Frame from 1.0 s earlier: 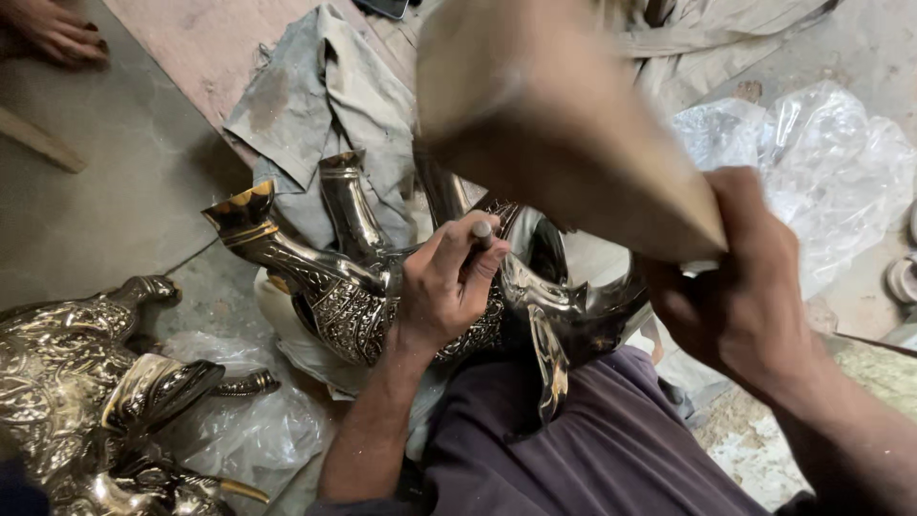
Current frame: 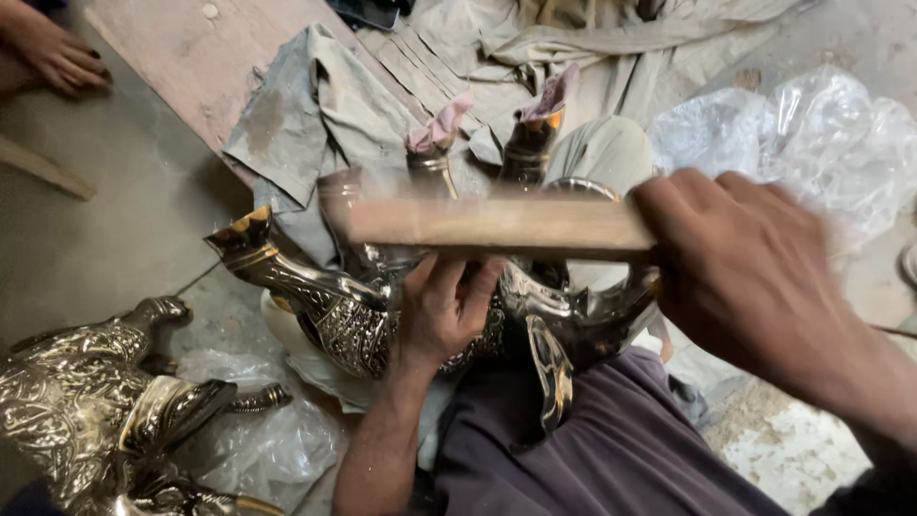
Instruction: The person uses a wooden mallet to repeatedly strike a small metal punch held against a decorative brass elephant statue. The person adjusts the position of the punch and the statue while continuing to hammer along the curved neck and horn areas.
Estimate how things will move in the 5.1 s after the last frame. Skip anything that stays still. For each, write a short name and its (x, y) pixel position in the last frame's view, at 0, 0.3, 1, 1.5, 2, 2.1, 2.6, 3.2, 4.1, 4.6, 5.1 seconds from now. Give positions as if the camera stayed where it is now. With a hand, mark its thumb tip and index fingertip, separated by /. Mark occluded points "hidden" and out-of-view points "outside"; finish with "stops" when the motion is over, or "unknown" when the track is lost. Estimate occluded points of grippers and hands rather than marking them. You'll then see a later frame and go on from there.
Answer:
wooden mallet: (523, 229) (507, 241) (513, 222) (534, 193) (515, 214) (506, 235) (712, 155) (697, 172) (693, 179) (764, 139) (688, 173)
small metal punch: (467, 275) (464, 293) (467, 283) (480, 263) (473, 279) (471, 287) (408, 231) (554, 182) (542, 185) (558, 178) (557, 186)
left hand: (497, 262)/(487, 245) (499, 265)/(488, 247) (496, 266)/(486, 247) (498, 271)/(489, 250) (498, 272)/(487, 254) (498, 271)/(489, 255) (445, 216)/(422, 186) (544, 208)/(555, 160) (540, 205)/(546, 161) (541, 204)/(551, 161) (541, 208)/(553, 166)
right hand: (660, 230)/(658, 211) (661, 247)/(657, 215) (664, 251)/(654, 215) (653, 254)/(658, 218) (662, 252)/(656, 206) (662, 261)/(651, 214) (692, 290)/(723, 260) (737, 178)/(754, 166) (700, 182)/(712, 170) (702, 189)/(720, 167) (747, 191)/(746, 166)

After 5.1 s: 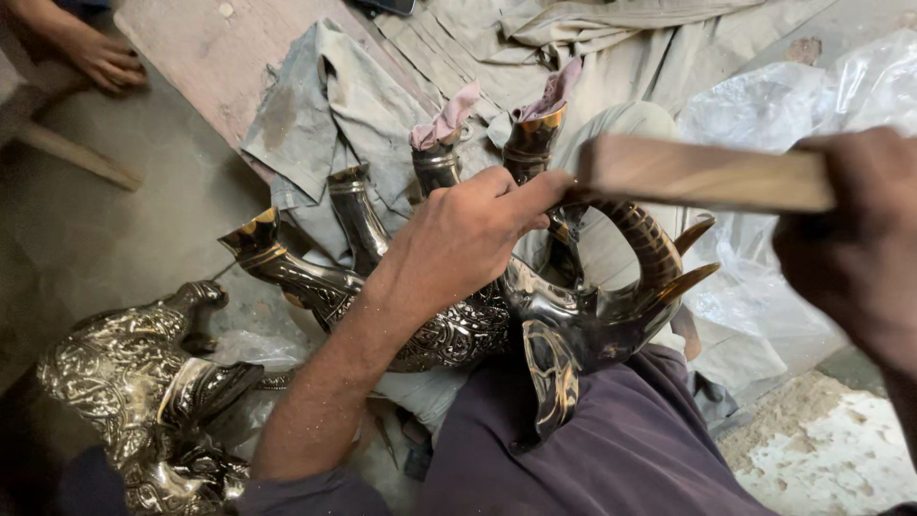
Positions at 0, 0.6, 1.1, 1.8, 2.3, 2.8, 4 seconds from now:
wooden mallet: (724, 176) (749, 100) (844, 93) (811, 85) (682, 130) (723, 98) (686, 134)
small metal punch: (565, 196) (483, 206) (488, 205) (492, 205) (495, 205) (498, 202) (486, 213)
left hand: (547, 219)/(561, 175) (510, 224)/(484, 189) (512, 219)/(485, 186) (513, 219)/(492, 186) (514, 220)/(495, 184) (514, 221)/(498, 184) (510, 233)/(485, 200)
right hand: (794, 199)/(793, 172) (802, 169)/(799, 123) (745, 183)/(734, 125) (795, 138)/(751, 94) (768, 147)/(735, 104) (777, 155)/(748, 118) (812, 144)/(781, 122)

